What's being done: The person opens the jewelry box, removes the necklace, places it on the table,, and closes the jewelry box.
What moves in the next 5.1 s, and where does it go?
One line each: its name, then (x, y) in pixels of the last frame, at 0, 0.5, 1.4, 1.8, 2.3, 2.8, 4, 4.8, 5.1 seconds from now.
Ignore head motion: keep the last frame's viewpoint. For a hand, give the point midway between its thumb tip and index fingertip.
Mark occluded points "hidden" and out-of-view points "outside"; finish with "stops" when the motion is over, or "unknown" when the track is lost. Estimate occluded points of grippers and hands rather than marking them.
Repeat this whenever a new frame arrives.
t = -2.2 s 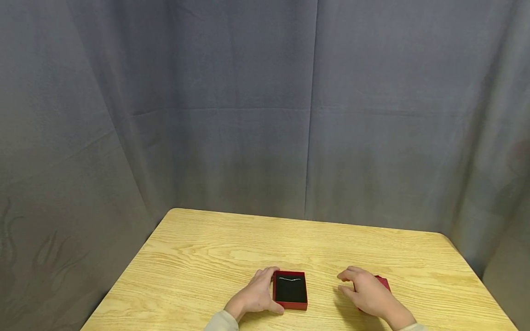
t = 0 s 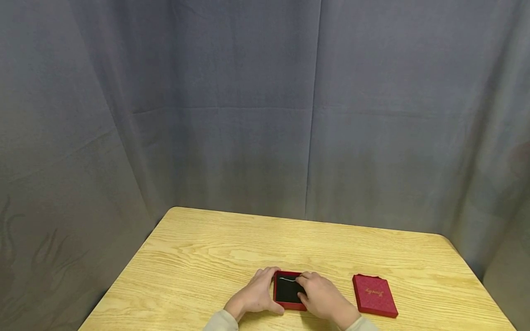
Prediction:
right hand: (295, 282) (295, 280) (296, 273) (297, 270) (296, 270) (296, 269) (296, 269) stops

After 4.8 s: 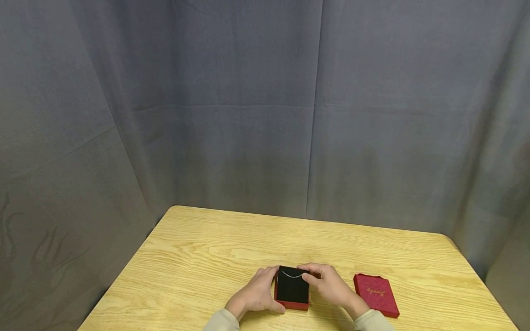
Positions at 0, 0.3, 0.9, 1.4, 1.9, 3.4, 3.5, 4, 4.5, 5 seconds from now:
thin silver necklace: (292, 276) (293, 276) (295, 273) (294, 271) (294, 270) (295, 270) (295, 270) (295, 270) (296, 268) (297, 264)
left hand: (285, 280) (285, 280) (285, 280) (286, 279) (282, 266) (288, 271) stops
right hand: (297, 265) (298, 264) (300, 263) (299, 260) (299, 260) (302, 261) (302, 260) (303, 261) (304, 261) (306, 259)

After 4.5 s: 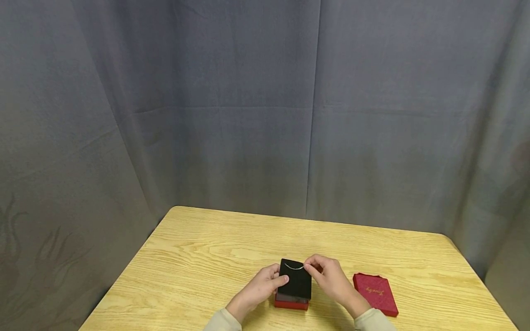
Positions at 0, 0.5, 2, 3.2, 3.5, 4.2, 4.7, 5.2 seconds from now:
thin silver necklace: (296, 268) (296, 264) (298, 265) (304, 259) (305, 259) (309, 258) (314, 257) (317, 255)
right hand: (303, 261) (306, 258) (310, 259) (316, 251) (318, 250) (325, 247) (330, 244) (336, 240)

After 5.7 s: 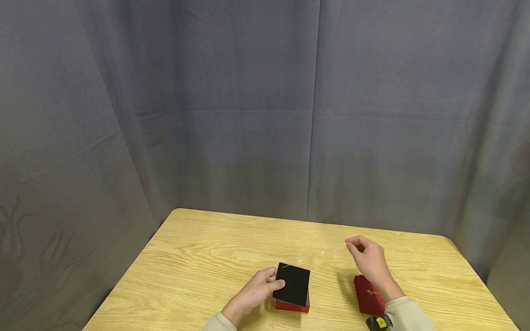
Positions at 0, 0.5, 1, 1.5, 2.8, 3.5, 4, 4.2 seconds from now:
black foam insert: (291, 284) (292, 284) (291, 285) (292, 287) (294, 294) (295, 296) (296, 297) (291, 294)
thin silver necklace: (320, 255) (325, 253) (325, 252) (326, 254) (328, 254) (329, 255) (331, 257) (343, 269)
right hand: (343, 238) (350, 235) (356, 232) (357, 232) (361, 230) (364, 231) (366, 233) (374, 234)

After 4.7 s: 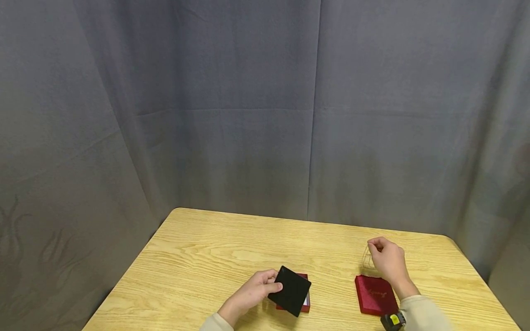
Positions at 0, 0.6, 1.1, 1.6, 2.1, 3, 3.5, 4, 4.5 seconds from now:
black foam insert: (290, 291) (289, 287) (292, 284) (291, 281) (291, 280) (294, 279) (296, 280) stops
right hand: (364, 239) (336, 253) (331, 260) (328, 263) (325, 264) (308, 259) (303, 262) (305, 266) (307, 265)

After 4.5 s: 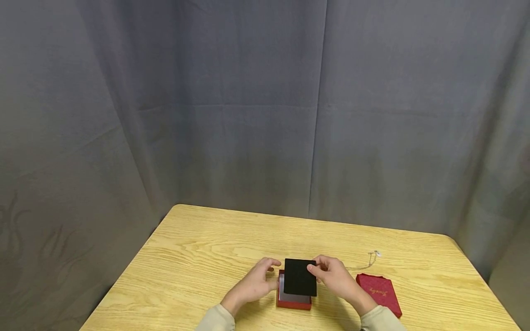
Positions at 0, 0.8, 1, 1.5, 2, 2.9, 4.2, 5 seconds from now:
black foam insert: (301, 277) (303, 279) (301, 279) (299, 283) (297, 284) stops
left hand: (281, 268) (285, 278) stops
right hand: (308, 263) (310, 265) (309, 265) (306, 267) (303, 268) (301, 271) (297, 268) (298, 273)

